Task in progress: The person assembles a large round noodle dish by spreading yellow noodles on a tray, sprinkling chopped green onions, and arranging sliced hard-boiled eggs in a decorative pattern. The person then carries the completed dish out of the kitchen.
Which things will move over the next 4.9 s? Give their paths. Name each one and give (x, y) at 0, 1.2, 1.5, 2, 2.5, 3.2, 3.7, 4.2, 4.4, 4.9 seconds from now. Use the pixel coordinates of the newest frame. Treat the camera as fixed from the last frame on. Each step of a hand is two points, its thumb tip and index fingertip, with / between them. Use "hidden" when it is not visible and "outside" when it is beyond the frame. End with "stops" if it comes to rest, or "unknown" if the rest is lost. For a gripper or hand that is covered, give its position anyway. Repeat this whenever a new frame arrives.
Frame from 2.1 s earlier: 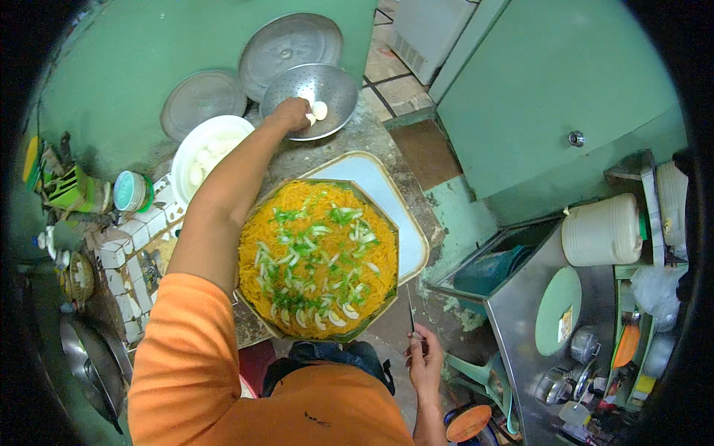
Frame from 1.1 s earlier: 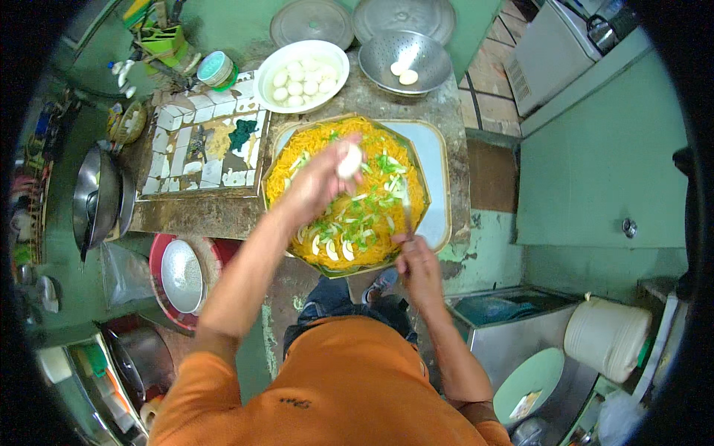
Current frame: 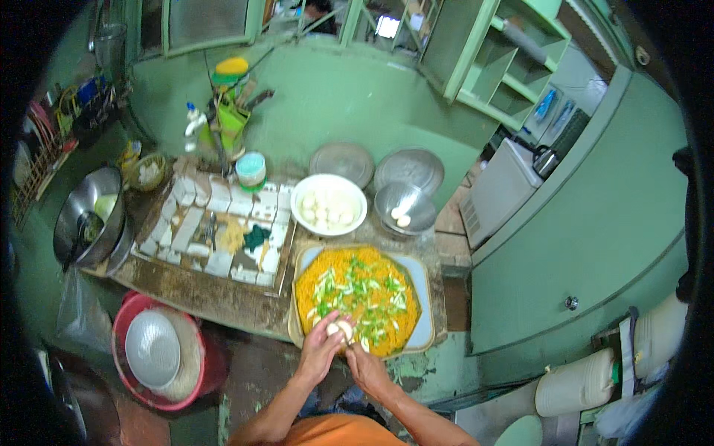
small kitchen knife: (348, 345) (377, 368) (378, 362) (391, 353) (406, 353) (417, 344) (413, 331) (413, 315) (414, 317) (416, 304)
peeled hard-boiled egg: (340, 331) (360, 357) (357, 350) (370, 350) (386, 348) (393, 340) (393, 337) (393, 329) (395, 328) (396, 319)
left hand: (341, 333)/(338, 313) (362, 354)/(363, 347) (362, 347)/(361, 339) (373, 346)/(373, 340) (388, 344)/(388, 337) (395, 337)/(392, 330) (393, 329)/(391, 325) (393, 321)/(391, 318) (394, 321)/(393, 317) (395, 312)/(392, 309)
right hand: (347, 353)/(352, 351) (385, 383)/(383, 373) (386, 373)/(378, 367) (401, 365)/(396, 360) (416, 363)/(410, 356) (428, 350)/(421, 346) (428, 335)/(421, 336) (427, 316)/(420, 317) (429, 319)/(421, 320) (428, 304)/(421, 304)

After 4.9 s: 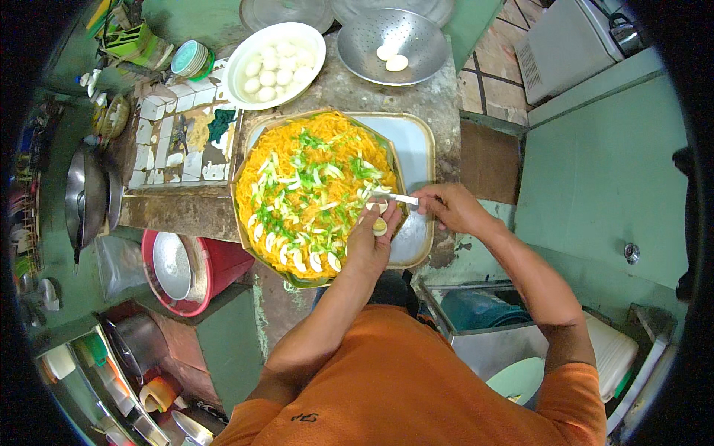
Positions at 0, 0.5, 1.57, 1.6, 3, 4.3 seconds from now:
small kitchen knife: (406, 200) (412, 190) (420, 161) (417, 159) (354, 275) (371, 228)
peeled hard-boiled egg: (378, 217) (384, 210) (364, 237) (351, 242) (318, 234) (345, 217)
left hand: (376, 207)/(377, 200) (380, 196)/(381, 187) (353, 214)/(360, 201) (344, 225)/(351, 210) (316, 227)/(327, 224) (340, 214)/(351, 203)
right hand: (424, 202)/(415, 199) (429, 196)/(420, 188) (437, 158)/(425, 160) (441, 158)/(429, 159) (353, 293)/(354, 276) (386, 245)/(381, 231)

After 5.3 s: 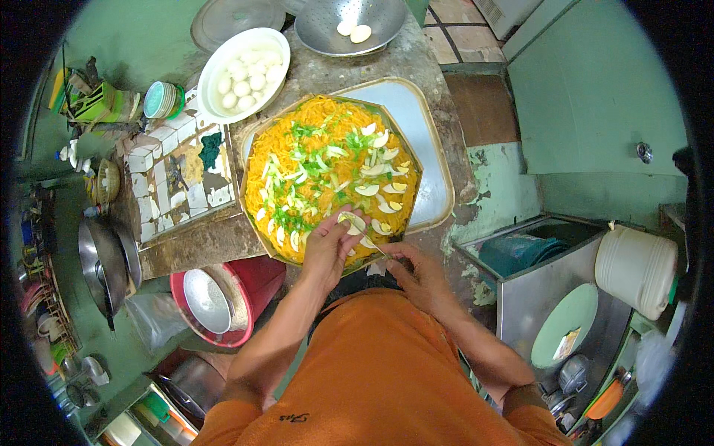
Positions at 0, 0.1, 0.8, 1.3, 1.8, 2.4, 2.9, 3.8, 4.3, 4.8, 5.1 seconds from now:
small kitchen knife: (382, 250) (379, 250) (362, 260) (345, 268) (325, 274) (299, 262) (292, 257) (432, 254) (380, 283) (423, 248) (447, 227)
peeled hard-boiled egg: (353, 223) (352, 231) (339, 239) (326, 241) (310, 236) (292, 226) (277, 212) hidden hidden hidden hidden
left hand: (347, 221)/(351, 207) (344, 228)/(350, 215) (332, 237)/(338, 224) (321, 240)/(328, 228) (307, 234)/(315, 224) (287, 223)/(296, 215) (273, 212)/(277, 201) (258, 182)/(248, 167) (286, 102)/(288, 107) (271, 228)/(286, 225) (314, 281)/(322, 269)
right hand: (390, 265)/(384, 250) (389, 264)/(384, 250) (373, 271)/(369, 256) (352, 282)/(350, 268) (326, 286)/(324, 273) (301, 280)/(300, 268) (297, 269)/(291, 257) (403, 277)/(401, 263) (389, 265)/(386, 249) (398, 114)/(406, 111) (347, 90)/(342, 77)

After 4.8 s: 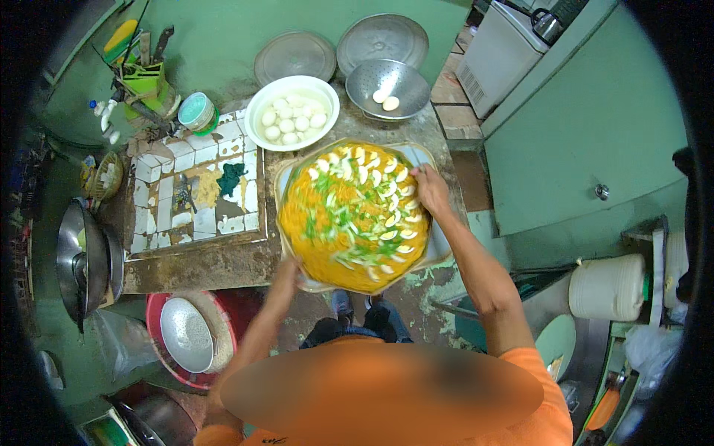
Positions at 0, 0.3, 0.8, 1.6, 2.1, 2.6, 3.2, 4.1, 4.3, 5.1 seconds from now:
small kitchen knife: (431, 280) (450, 262) (476, 234) (396, 198) (346, 241) (352, 271) (386, 291) (386, 292) (381, 295) (360, 297)
peeled hard-boiled egg: (380, 96) (380, 96) (381, 99) (377, 161) (320, 214) (317, 268) (372, 272) (366, 270) (362, 278) (339, 276)
left hand: (296, 256)/(304, 259) (349, 299)/(349, 293) (383, 111)/(380, 102) (386, 173)/(385, 145) (327, 219)/(330, 191) (310, 259)/(322, 252) (375, 268)/(378, 258) (367, 264)/(370, 257) (361, 271)/(365, 265) (340, 269)/(344, 264)
right hand: (415, 170)/(419, 170) (386, 144)/(382, 134) (471, 245)/(464, 241) (400, 230)/(395, 224) (343, 257)/(347, 252) (354, 303)/(354, 285) (393, 319)/(394, 303) (395, 306)/(389, 296) (389, 307)/(386, 295) (365, 310)/(362, 298)

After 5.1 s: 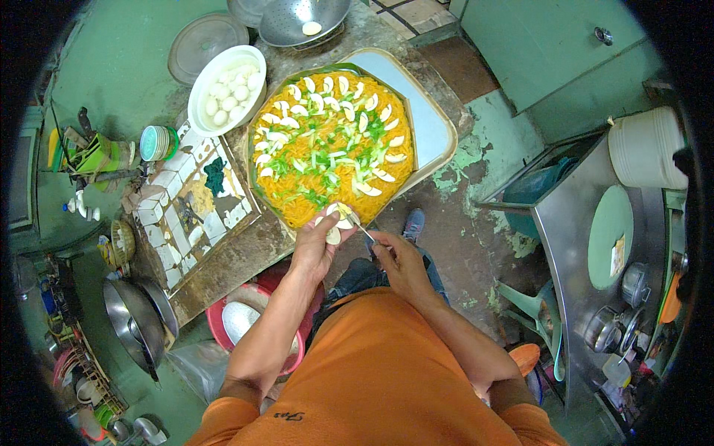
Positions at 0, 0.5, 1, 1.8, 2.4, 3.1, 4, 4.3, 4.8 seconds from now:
small kitchen knife: (368, 234) (351, 247) (336, 249) (308, 240) (287, 238) (268, 223) (386, 178) (389, 156) (384, 175)
peeled hard-boiled egg: (338, 221) (326, 228) (313, 222) (287, 216) (267, 211) (257, 202) (354, 182) (362, 174) (345, 208)
left hand: (336, 213)/(342, 205) (326, 220)/(332, 210) (315, 214)/(319, 204) (288, 209)/(294, 199) (272, 200)/(277, 193) (263, 185)/(270, 181) (354, 162)/(359, 156) (357, 154)/(362, 149) (342, 195)/(345, 185)
right hand: (378, 246)/(373, 234) (360, 261)/(356, 246) (341, 263)/(340, 247) (309, 253)/(308, 239) (286, 242)/(288, 232) (270, 226)/(268, 216) (397, 190)/(393, 178) (406, 161)/(396, 163) (407, 181)/(396, 179)

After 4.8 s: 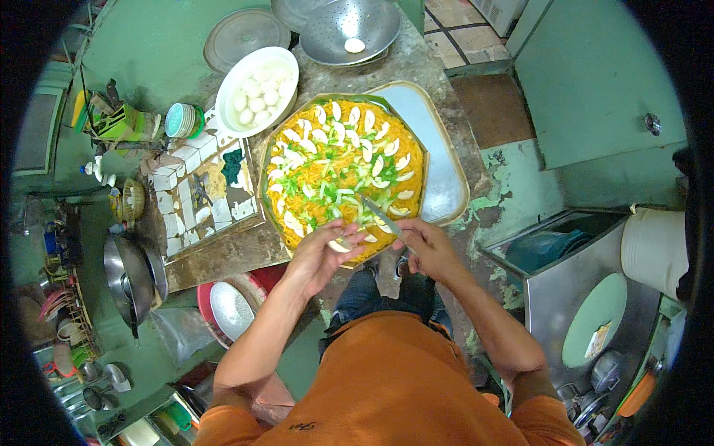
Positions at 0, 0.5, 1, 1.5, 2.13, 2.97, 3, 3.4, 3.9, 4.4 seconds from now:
small kitchen knife: (386, 220) (359, 255) (365, 245) (344, 261) (327, 258) (304, 237) (304, 237) (290, 222) (357, 228) (354, 232)
peeled hard-boiled egg: (340, 244) (340, 231) (344, 226) (331, 233) (315, 229) (296, 206) (296, 206) (289, 191) (343, 202) (340, 201)
left hand: (340, 233)/(346, 220) (337, 231)/(345, 216) (341, 226)/(355, 216) (325, 233)/(337, 223) (311, 226)/(321, 218) (294, 208)/(305, 202) (295, 207)/(305, 200) (288, 195)/(297, 189) (335, 199)/(346, 191) (333, 200)/(344, 191)
right hand: (405, 233)/(397, 226) (370, 278)/(370, 261) (373, 263)/(373, 250) (348, 279)/(350, 262) (327, 275)/(331, 261) (300, 254)/(304, 243) (299, 253)/(302, 243) (283, 239)/(289, 228) (356, 244)/(359, 231) (358, 243)/(357, 231)

